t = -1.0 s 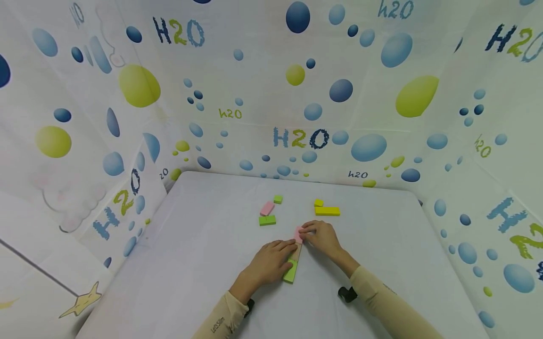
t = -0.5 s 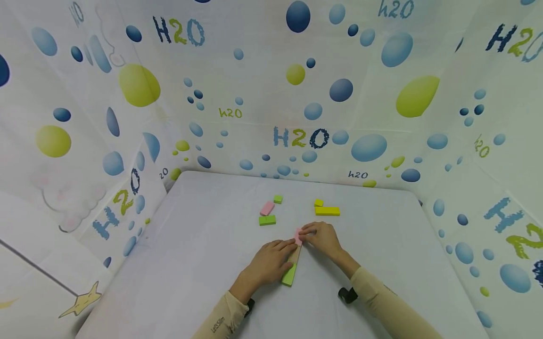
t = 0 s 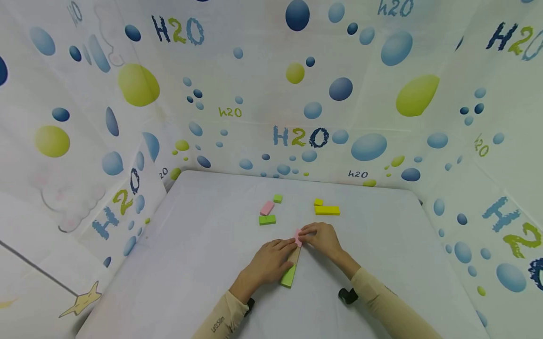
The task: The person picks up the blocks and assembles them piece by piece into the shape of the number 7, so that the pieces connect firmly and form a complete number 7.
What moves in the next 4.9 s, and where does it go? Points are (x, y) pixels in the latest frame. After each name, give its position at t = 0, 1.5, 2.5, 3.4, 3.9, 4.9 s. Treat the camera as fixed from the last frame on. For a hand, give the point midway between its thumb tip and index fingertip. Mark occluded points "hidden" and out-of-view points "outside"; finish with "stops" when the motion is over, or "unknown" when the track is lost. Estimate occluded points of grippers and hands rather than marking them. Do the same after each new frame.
right hand: (293, 236) (297, 227) (312, 211) (319, 208) (320, 209) (313, 213)

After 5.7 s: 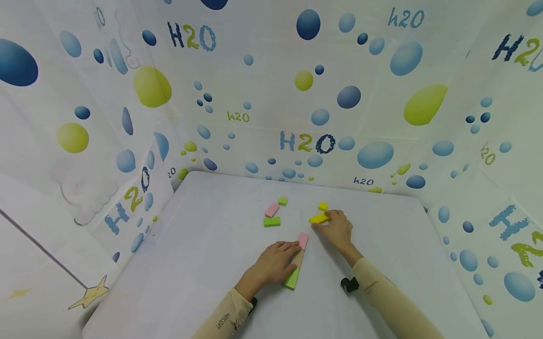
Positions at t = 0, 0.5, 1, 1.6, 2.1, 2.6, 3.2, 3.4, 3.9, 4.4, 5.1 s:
long yellow block: (320, 218) (316, 220) (312, 220) (310, 221) (309, 221) stops
right hand: (313, 219) (310, 220) (307, 222) (304, 223) stops

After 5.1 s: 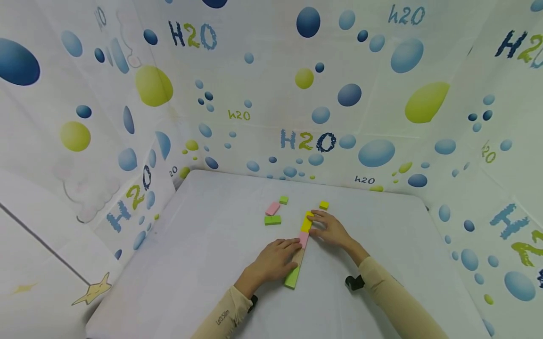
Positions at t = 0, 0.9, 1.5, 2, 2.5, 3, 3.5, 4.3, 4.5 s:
right hand: (302, 224) (302, 224) (302, 224) (308, 217) (317, 208) stops

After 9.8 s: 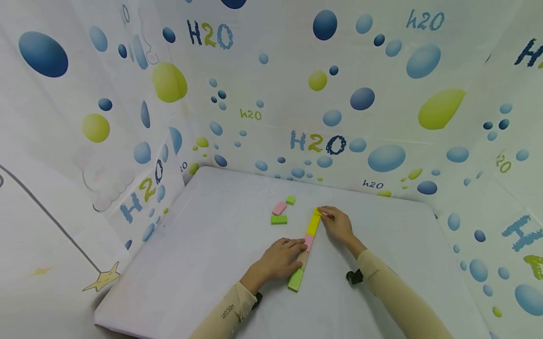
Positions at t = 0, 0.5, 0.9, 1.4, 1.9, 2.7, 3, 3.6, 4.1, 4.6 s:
right hand: (314, 212) (316, 212) (319, 214) (319, 216) (320, 215) (317, 221) (311, 227) (304, 238) (302, 244) (300, 244)

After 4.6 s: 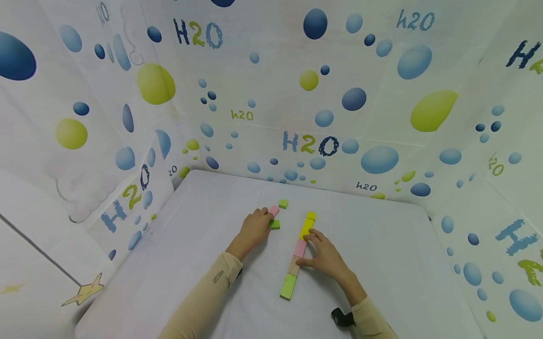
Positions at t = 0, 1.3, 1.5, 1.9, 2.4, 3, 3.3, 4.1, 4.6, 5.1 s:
green rectangular block: (273, 224) (285, 222) (287, 221) (290, 219) (291, 217) (294, 216) (295, 216) (297, 214) stops
left hand: (264, 224) (277, 218) (278, 217) (281, 215) (283, 213) (285, 213) (286, 213) (289, 213) stops

